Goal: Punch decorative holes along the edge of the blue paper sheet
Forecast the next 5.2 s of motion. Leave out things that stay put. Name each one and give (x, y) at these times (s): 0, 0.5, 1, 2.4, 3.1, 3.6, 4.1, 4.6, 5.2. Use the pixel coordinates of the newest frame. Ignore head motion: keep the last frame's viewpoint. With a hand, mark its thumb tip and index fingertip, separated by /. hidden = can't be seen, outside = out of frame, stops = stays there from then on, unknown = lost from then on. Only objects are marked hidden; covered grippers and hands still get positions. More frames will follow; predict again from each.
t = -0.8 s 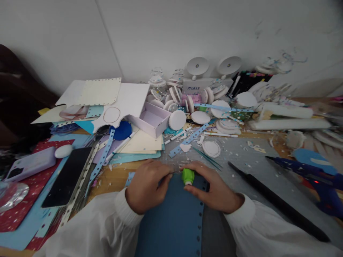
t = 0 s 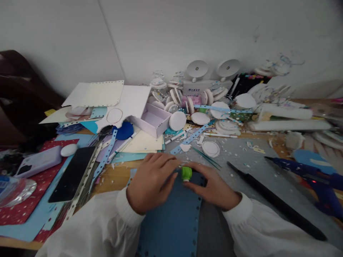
blue paper sheet with punched edges: (169, 216) (172, 219) (173, 219) (174, 220) (177, 225) (177, 222) (176, 222) (175, 218) (173, 213)
small green craft punch: (186, 173) (187, 175) (187, 176) (188, 179) (189, 176) (189, 179) (187, 181) (185, 177) (183, 178)
left hand: (177, 176)/(186, 168) (182, 173)/(182, 166) (173, 175)/(178, 179) (176, 176)/(179, 181) (193, 195)/(189, 171) (195, 195)/(183, 178) (193, 194)/(184, 180) (185, 186)/(178, 174) (174, 179)/(177, 177)
right hand: (184, 182)/(181, 168) (185, 184)/(182, 169) (184, 187)/(182, 172) (184, 187)/(182, 176) (189, 182)/(184, 172) (190, 185)/(183, 175) (191, 187)/(183, 178) (182, 183)/(180, 173) (183, 182)/(184, 174)

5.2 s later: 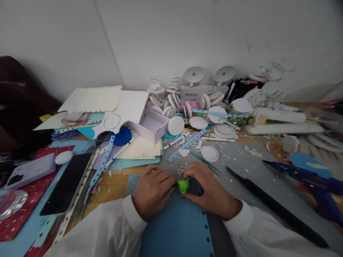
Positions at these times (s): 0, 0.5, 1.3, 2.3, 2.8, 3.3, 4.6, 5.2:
blue paper sheet with punched edges: (174, 223) (178, 232) (177, 231) (174, 224) (173, 225) (174, 224) (174, 223) (173, 221)
small green craft punch: (183, 186) (184, 194) (182, 192) (195, 167) (192, 168) (193, 168) (192, 172) (193, 168)
left hand: (174, 186)/(177, 184) (190, 200)/(183, 187) (189, 197)/(181, 185) (178, 184)/(181, 184) (178, 184)/(183, 184) (178, 185)/(178, 178) stops
right hand: (183, 190)/(184, 181) (185, 192)/(184, 189) (180, 197)/(180, 189) (201, 166)/(188, 167) (200, 168)/(187, 167) (200, 166)/(187, 165) (199, 169)/(185, 169) (199, 169)/(188, 164)

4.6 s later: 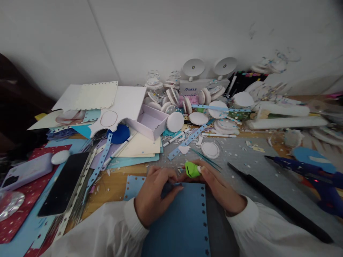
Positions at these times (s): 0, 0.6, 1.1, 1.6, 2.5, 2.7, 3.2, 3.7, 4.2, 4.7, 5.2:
small green craft punch: (192, 170) (193, 165) (192, 164) (192, 164) (186, 176) (186, 175) (186, 178) (187, 181) stops
left hand: (179, 186)/(177, 184) (178, 185)/(176, 180) (180, 188)/(184, 178) (177, 186)/(180, 179) (175, 182)/(178, 185) (175, 182)/(178, 185) (174, 182)/(179, 184) (176, 180)/(180, 184) (179, 181)/(183, 183) (196, 201)/(183, 180) (194, 196)/(184, 183)
right hand: (199, 166)/(185, 167) (200, 166)/(188, 162) (199, 163)/(186, 160) (195, 168)/(190, 158) (187, 186)/(183, 170) (187, 186)/(182, 170) (185, 189)/(182, 171) (185, 194)/(182, 174) (188, 189)/(183, 179) stops

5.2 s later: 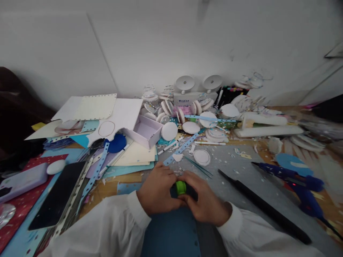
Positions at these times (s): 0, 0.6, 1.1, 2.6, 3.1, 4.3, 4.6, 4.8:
blue paper sheet with punched edges: (170, 228) (165, 225) (161, 238) (166, 224) (170, 227) (170, 235) stops
small green craft punch: (181, 188) (178, 179) (176, 183) (171, 188) (171, 195) (177, 201) (176, 201) (177, 198)
teal tweezers: (198, 166) (198, 166) (198, 166) (198, 166) (191, 159) (198, 185) (196, 185) (205, 169)
left hand: (186, 202)/(178, 191) (167, 183)/(168, 180) (166, 186)/(166, 186) (176, 196)/(173, 186) (167, 204)/(173, 189) (176, 208)/(179, 193) (176, 206)/(178, 194) (177, 206)/(177, 191)
right hand: (183, 194)/(176, 184) (177, 185)/(175, 179) (175, 192)/(173, 179) (175, 202)/(168, 178) (190, 170)/(188, 168) (193, 186)/(196, 182) (191, 186)/(192, 184) (203, 169)/(204, 165)

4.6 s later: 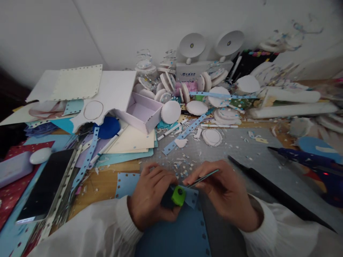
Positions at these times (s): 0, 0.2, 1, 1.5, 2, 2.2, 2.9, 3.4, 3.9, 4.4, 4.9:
blue paper sheet with punched edges: (173, 234) (173, 231) (179, 244) (164, 256) (170, 256) (172, 256) (172, 247) (173, 240) (170, 235) (168, 234) (179, 231)
small green craft punch: (178, 196) (179, 192) (191, 168) (245, 144) stops
teal tweezers: (204, 178) (216, 159) (206, 157) (201, 156) stops
left hand: (178, 199)/(181, 187) (180, 200)/(180, 183) (175, 190)/(177, 183) (167, 197)/(173, 199) (170, 222)/(175, 224) (170, 227)/(175, 231) outside (165, 196)/(173, 196) (158, 188)/(168, 190) (148, 210)/(166, 195) (174, 225)/(175, 190)
right hand: (198, 181)/(201, 179) (215, 159)/(217, 154) (189, 183)/(185, 165) (240, 148)/(239, 136) (189, 207)/(179, 195) (190, 192)/(180, 175) (203, 199)/(189, 186) (196, 201)/(195, 208) (192, 195)/(182, 193) (192, 200)/(187, 198) (193, 211)/(182, 198)

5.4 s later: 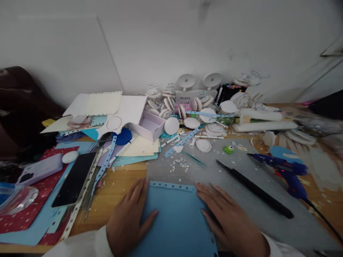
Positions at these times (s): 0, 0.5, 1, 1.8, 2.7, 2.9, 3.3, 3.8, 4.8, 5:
blue paper sheet with punched edges: (174, 221) (158, 222) (163, 216) (150, 211) (150, 209) (150, 210) (155, 214) (156, 216) (162, 216) (162, 216)
long black knife: (255, 188) (255, 188) (250, 186) hidden (224, 210) (225, 211) (223, 216) (202, 203) (199, 206) (202, 208)
left hand: (157, 210)/(152, 181) (152, 189)/(156, 169) (170, 223)/(178, 193) (177, 236)/(190, 201) (182, 240)/(181, 189) (184, 242)/(181, 190) (184, 253)/(181, 195) (178, 245)/(177, 192) (170, 239)/(171, 186) (169, 240)/(175, 190)
right hand: (206, 210)/(195, 192) (205, 235)/(193, 216) (244, 190)/(245, 177) unknown

